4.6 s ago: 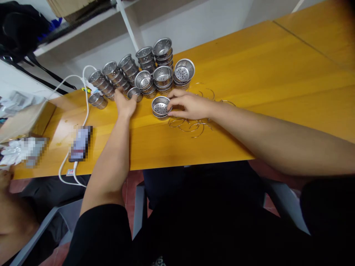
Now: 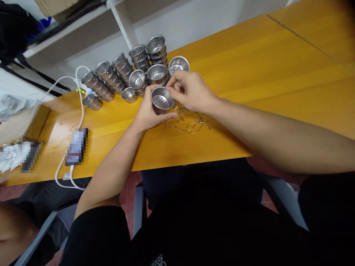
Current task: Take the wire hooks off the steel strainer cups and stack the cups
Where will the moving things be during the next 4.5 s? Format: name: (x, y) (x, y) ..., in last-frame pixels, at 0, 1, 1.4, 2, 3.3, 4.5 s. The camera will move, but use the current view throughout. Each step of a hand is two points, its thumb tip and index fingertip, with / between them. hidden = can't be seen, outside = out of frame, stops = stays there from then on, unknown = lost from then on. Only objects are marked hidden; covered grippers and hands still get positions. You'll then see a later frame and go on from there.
steel strainer cup: (162, 99) (164, 100) (157, 99) (158, 97) (156, 96) (114, 83)
thin wire hook: (169, 90) (168, 90) (164, 94) (164, 94) (161, 90) hidden
left hand: (174, 119)/(161, 86) (174, 118)/(163, 87) (165, 114)/(160, 90) (169, 113)/(161, 90) (165, 111)/(157, 86) (127, 84)/(108, 75)
right hand: (160, 88)/(161, 90) (162, 96)/(169, 93) (162, 108)/(167, 98) (161, 107)/(169, 96) (162, 101)/(164, 95) (166, 97)/(161, 87)

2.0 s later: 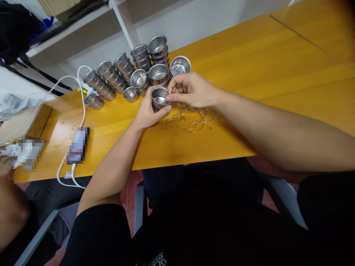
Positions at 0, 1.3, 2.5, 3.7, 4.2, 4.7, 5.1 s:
steel strainer cup: (160, 97) (158, 95) (115, 82) (125, 91) stops
left hand: (170, 112)/(163, 89) (166, 110)/(158, 86) (128, 83)/(109, 74) (133, 97)/(119, 88) (136, 93)/(120, 86) (131, 90)/(115, 77) (164, 107)/(158, 95)
right hand: (163, 106)/(171, 96) (163, 101)/(166, 95) (167, 96)/(162, 87) (166, 98)/(164, 93) (166, 98)/(162, 93) (167, 103)/(163, 99) (170, 115)/(167, 115)

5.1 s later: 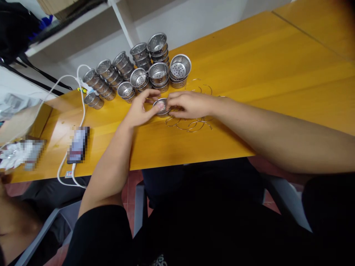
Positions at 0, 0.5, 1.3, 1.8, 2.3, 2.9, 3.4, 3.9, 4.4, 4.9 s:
steel strainer cup: (161, 107) (160, 97) (156, 97) (157, 97) (154, 95) (152, 98) (154, 94) (160, 98) stops
thin wire hook: hidden hidden (174, 116) (174, 112) (171, 105) (172, 90) (169, 88) (167, 89) (166, 87) (167, 91)
left hand: (164, 106)/(158, 94) (170, 112)/(160, 89) (164, 111)/(155, 88) (163, 112)/(156, 89) (162, 110)/(152, 86) (163, 111)/(153, 86) (164, 108)/(155, 83) (171, 110)/(161, 85) (174, 110)/(164, 84) (175, 111)/(164, 89)
right hand: (170, 114)/(168, 114) (167, 110)/(161, 105) (177, 116)/(176, 115) (181, 113)/(179, 115) (177, 101)/(171, 105) (170, 91)/(169, 90) (166, 90)/(166, 89) (166, 90)/(164, 91) (164, 90)/(162, 89) (167, 92)/(162, 93)

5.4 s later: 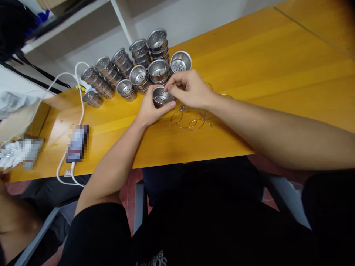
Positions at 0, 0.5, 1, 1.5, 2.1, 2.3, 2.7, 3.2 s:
steel strainer cup: (162, 97) (160, 96) (160, 96) (159, 95) (157, 94) (157, 94) (143, 87) (108, 82)
left hand: (172, 108)/(163, 89) (170, 112)/(164, 89) (171, 109)/(163, 89) (170, 109)/(163, 85) (168, 107)/(160, 84) (168, 107)/(160, 83) (154, 99)/(142, 76) (115, 83)/(121, 83)
right hand: (158, 92)/(166, 92) (160, 102)/(169, 95) (154, 106)/(169, 96) (157, 101)/(164, 91) (166, 105)/(162, 101) (166, 107)/(160, 102) (167, 96)/(162, 88) (165, 97)/(165, 89)

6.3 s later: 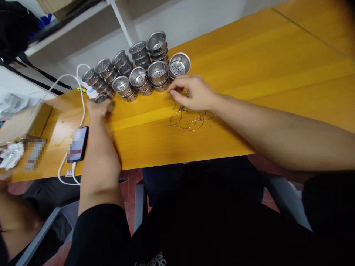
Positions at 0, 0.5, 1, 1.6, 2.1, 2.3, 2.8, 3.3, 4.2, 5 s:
steel strainer cup: (101, 99) (117, 101) (93, 85) (160, 100) (158, 99) (165, 107) (162, 104) (162, 105) (162, 103) (160, 99)
steel strainer cup: (109, 106) (124, 110) (117, 106) stops
thin wire hook: hidden hidden hidden (174, 106) (173, 90) (173, 83) (173, 88) hidden hidden (179, 85)
left hand: (110, 100)/(102, 98) (128, 110)/(116, 99) (108, 89)/(89, 80) (166, 115)/(161, 92) (163, 115)/(160, 92) (166, 125)/(169, 100) (167, 119)/(163, 96) (167, 120)/(164, 98) (168, 119)/(164, 95) (165, 115)/(161, 90)
right hand: (166, 96)/(166, 96) (167, 96)/(165, 96) (173, 112)/(168, 106) (177, 107)/(176, 110) (166, 87)/(167, 88) (165, 70)/(163, 78) (163, 85)/(169, 89) (174, 93)/(174, 89) (170, 89)/(164, 85) (167, 80)/(171, 83)

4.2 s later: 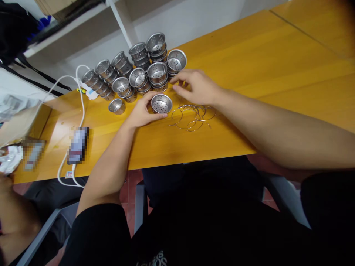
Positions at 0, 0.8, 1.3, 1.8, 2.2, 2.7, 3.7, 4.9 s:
steel strainer cup: (161, 104) (159, 100) (160, 99) (161, 99) (163, 97) (161, 98) (159, 98) (156, 96)
thin wire hook: hidden (179, 86) (169, 90) (169, 90) (166, 87) (164, 93) (164, 95) (161, 94)
left hand: (167, 120)/(163, 96) (165, 115)/(161, 91) (164, 115)/(159, 90) (165, 115)/(160, 91) (169, 112)/(163, 87) (169, 111)/(164, 91) (170, 112)/(164, 93) (166, 110)/(159, 86)
right hand: (169, 89)/(163, 86) (167, 81)/(170, 84) (163, 93)/(167, 94) (166, 96)/(170, 95) (166, 95)/(165, 91) (157, 97)/(164, 95) (155, 104)/(169, 97) (164, 110)/(160, 105)

